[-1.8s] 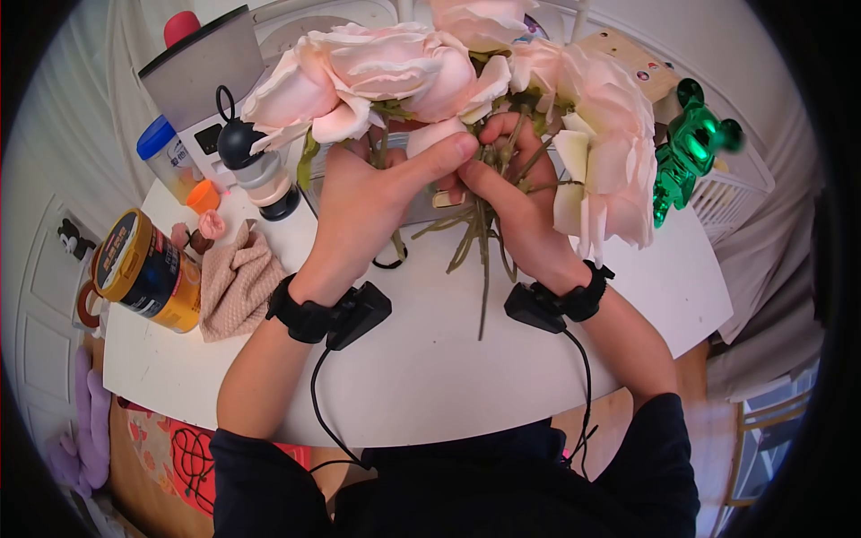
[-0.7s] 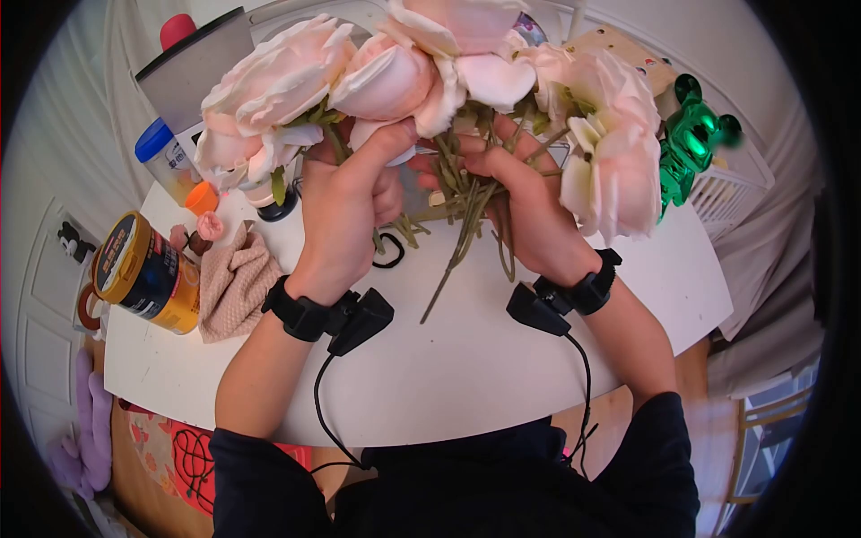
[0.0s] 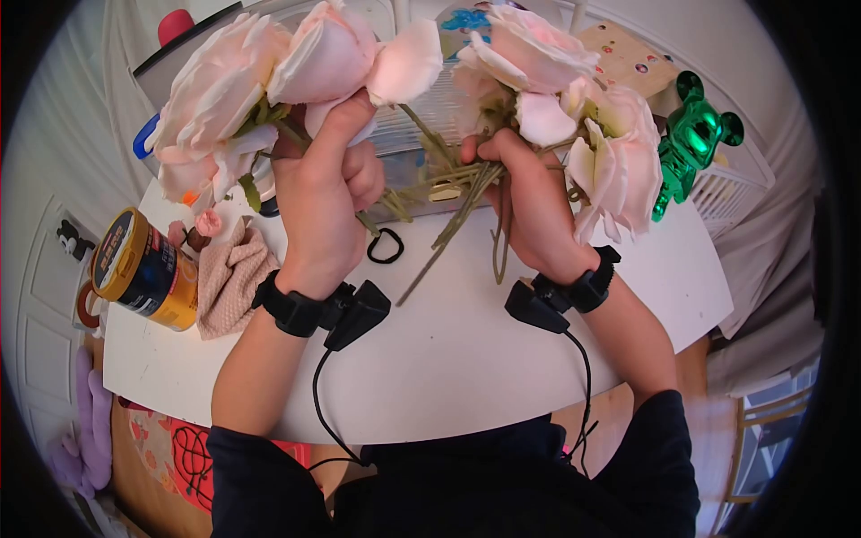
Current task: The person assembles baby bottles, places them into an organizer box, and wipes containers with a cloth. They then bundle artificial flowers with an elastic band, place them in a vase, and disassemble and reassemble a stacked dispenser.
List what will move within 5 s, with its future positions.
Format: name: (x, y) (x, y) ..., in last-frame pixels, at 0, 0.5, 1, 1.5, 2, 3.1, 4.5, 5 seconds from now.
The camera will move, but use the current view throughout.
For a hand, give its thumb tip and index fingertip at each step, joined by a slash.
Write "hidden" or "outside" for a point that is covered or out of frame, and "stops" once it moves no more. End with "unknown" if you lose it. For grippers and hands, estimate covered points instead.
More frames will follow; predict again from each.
bunch of pink artificial roses: (269, 101) (249, 94) (305, 88) (295, 90) (288, 96) (320, 162) (356, 227) (332, 164)
bunch of pink artificial roses: (565, 114) (608, 117) (576, 105) (561, 112) (559, 86) (569, 154) (572, 186) (601, 127)
left hand: (361, 100)/(353, 107) (347, 89)/(334, 85) (384, 119)/(364, 163) (376, 126)/(362, 165) (333, 110)/(375, 139) (384, 198)/(389, 193) (350, 198)/(365, 201) (369, 134)/(383, 158)
right hand: (483, 140)/(473, 144) (523, 133)/(510, 141) (468, 140)/(457, 156) (444, 164)/(440, 178) (454, 151)/(450, 140) (475, 185)/(460, 177) (531, 166)/(503, 160) (473, 133)/(467, 148)

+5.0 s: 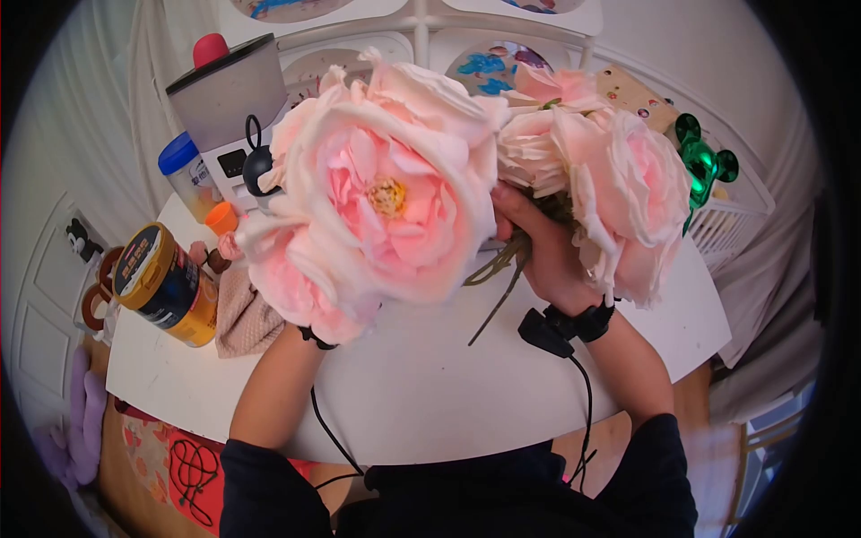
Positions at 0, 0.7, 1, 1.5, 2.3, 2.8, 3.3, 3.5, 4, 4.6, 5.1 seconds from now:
bunch of pink artificial roses: (366, 208) (429, 224) (453, 246) (451, 262) (450, 260) (429, 249) (430, 255) (389, 225) (344, 150) (365, 137) (332, 127)
bunch of pink artificial roses: (599, 182) (617, 166) (640, 135) (637, 147) (632, 147) (647, 141) (666, 148) (653, 139) (570, 165) (554, 147) (535, 158)
left hand: (401, 185)/(409, 205) (430, 215)/(415, 189) (419, 246)/(414, 195) (415, 260)/(407, 228) (423, 261)/(413, 246) (402, 225)/(404, 198) (372, 196)/(369, 206) (346, 198)/(346, 222) (443, 167)/(410, 210) (483, 186)/(461, 193) (448, 156)/(433, 157)
right hand: (488, 187)/(482, 200) (528, 188)/(512, 183) (558, 142)/(533, 153) (534, 183)/(540, 187) (536, 203)/(537, 180) (541, 159)/(533, 157) (569, 154)/(563, 189) (572, 153)/(548, 173) (498, 210)/(490, 191) (471, 222)/(469, 194) (473, 212)/(457, 208)

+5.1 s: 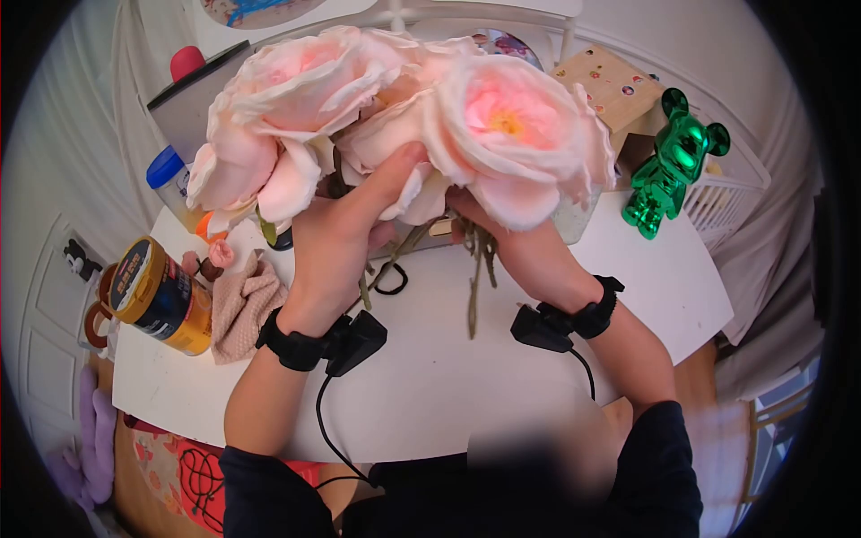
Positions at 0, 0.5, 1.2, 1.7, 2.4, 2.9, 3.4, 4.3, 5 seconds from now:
bunch of pink artificial roses: (296, 128) (281, 129) (292, 132) (263, 132) (266, 125) (267, 135) (288, 165) (319, 193) (346, 191)
bunch of pink artificial roses: (511, 141) (553, 126) (575, 147) (607, 119) (502, 157) (537, 117) (525, 161) (557, 220) (600, 158)
left hand: (412, 146)/(402, 148) (344, 130)/(357, 128) (364, 142)/(371, 135) (304, 136)/(335, 137) (313, 113)/(335, 142) (324, 116)/(354, 164) (399, 197)/(375, 153) (410, 230)/(402, 225) (389, 193)/(385, 204)
right hand: (450, 201)/(436, 198) (490, 151)/(468, 146) (493, 187)/(479, 179) (540, 116)/(525, 118) (463, 226)/(464, 228) (464, 173)/(450, 188) (477, 250)/(463, 257) (479, 239)/(469, 248) (500, 215)/(493, 227)

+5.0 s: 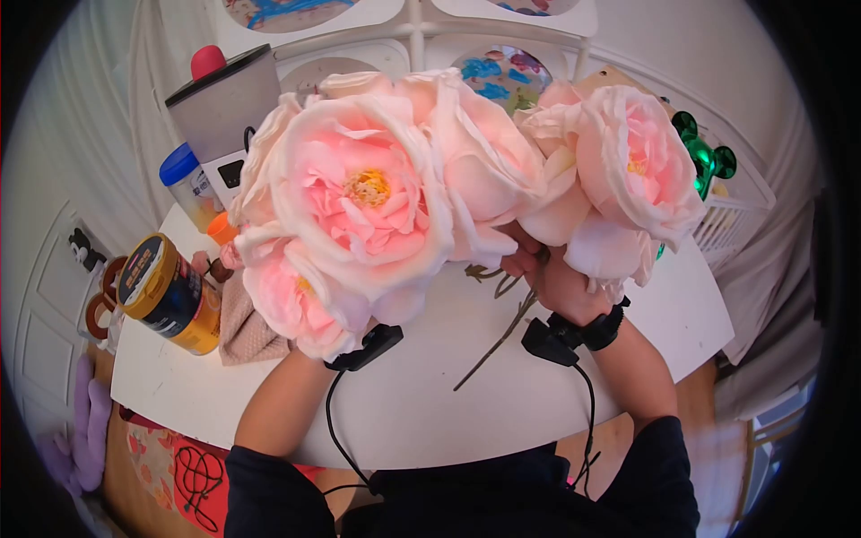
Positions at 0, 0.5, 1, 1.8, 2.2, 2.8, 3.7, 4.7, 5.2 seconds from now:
bunch of pink artificial roses: (366, 202) (391, 222) (395, 254) (301, 142) (331, 147) (367, 165) (340, 150) (330, 153) (371, 173)
bunch of pink artificial roses: (612, 182) (630, 188) (635, 185) (575, 159) (565, 193) (573, 219) (546, 213) (556, 214) (582, 253)
left hand: (409, 207)/(404, 217) (402, 203)/(401, 223) (349, 208)/(356, 240) (377, 145)/(381, 199) (408, 181)/(410, 201) (458, 232)/(456, 225) (419, 179)/(410, 214) (401, 188)/(401, 209) (427, 260)/(427, 231)
right hand: (515, 233)/(507, 244) (529, 230)/(528, 240) (515, 270)/(514, 223) (510, 193)/(506, 205) (491, 232)/(468, 208) (476, 257)/(467, 221) (482, 279)/(464, 238) (466, 226)/(450, 219) (488, 303)/(471, 296)

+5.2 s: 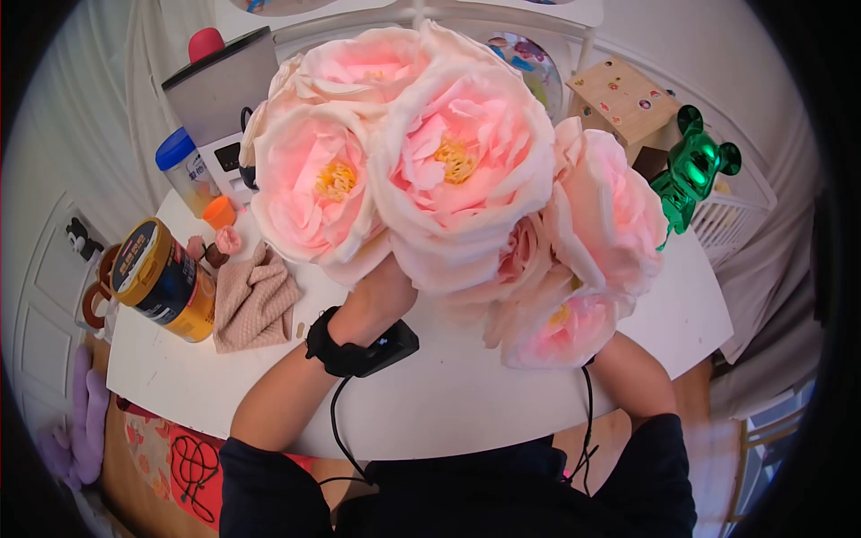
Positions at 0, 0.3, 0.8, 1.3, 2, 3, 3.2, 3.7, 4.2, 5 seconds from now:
bunch of pink artificial roses: (370, 155) (385, 159) (394, 165) (410, 178) (415, 183) (322, 133) (355, 133) (387, 147) (342, 122) (394, 215)
bunch of pink artificial roses: (585, 242) (583, 241) (589, 249) (608, 237) (639, 182) (592, 152) (581, 160) (576, 204) (603, 173) hidden
left hand: (427, 245)/(427, 215) (414, 249)/(415, 217) (399, 272)/(414, 246) (384, 253)/(410, 254) (372, 233)/(385, 242) (388, 152)/(372, 224) (426, 187)/(409, 238) (438, 227)/(438, 215) (425, 170)/(426, 177) (377, 244)/(392, 238)
right hand: (488, 290)/(471, 284) (502, 296)/(482, 292) (494, 267)/(486, 268) (522, 254)/(513, 254) (517, 196)/(501, 202) (540, 170)/(503, 153) (495, 208)/(464, 165) (529, 245)/(532, 210) (526, 196)/(493, 167) unknown

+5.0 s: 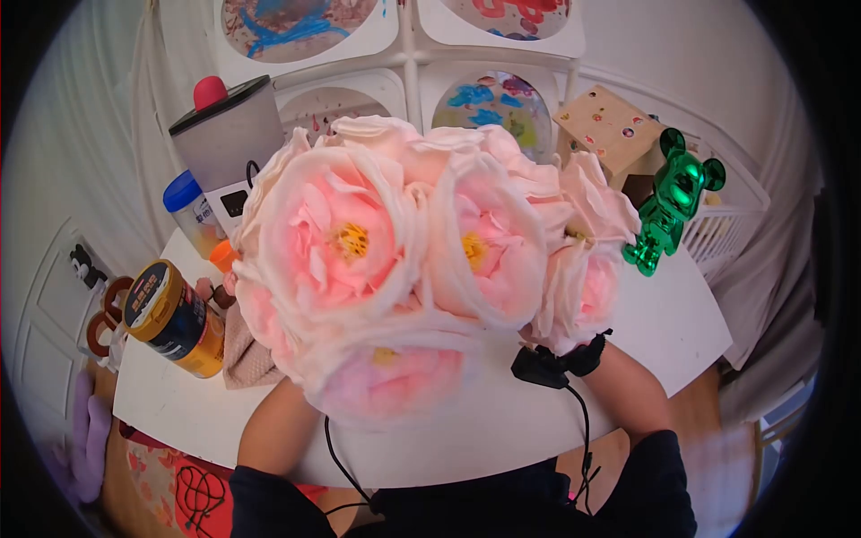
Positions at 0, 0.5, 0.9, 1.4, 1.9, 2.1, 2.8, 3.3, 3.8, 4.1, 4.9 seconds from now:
bunch of pink artificial roses: (390, 262) (400, 297) (383, 279) (405, 288) (410, 303) (410, 296) (425, 330) (390, 306) (372, 261) (362, 242) (399, 229)
bunch of pink artificial roses: hidden hidden hidden hidden hidden hidden (566, 172) (560, 178) (560, 192) (560, 194) (573, 208)
left hand: (375, 289)/(389, 284) (357, 292)/(370, 285) (344, 317)/(357, 308) (366, 307)/(377, 296) (360, 314)/(370, 300) (363, 311)/(372, 295) (347, 333)/(353, 315) (345, 312)/(350, 293) (330, 339)/(333, 320) (356, 312)/(357, 292) (410, 279)/(410, 257)

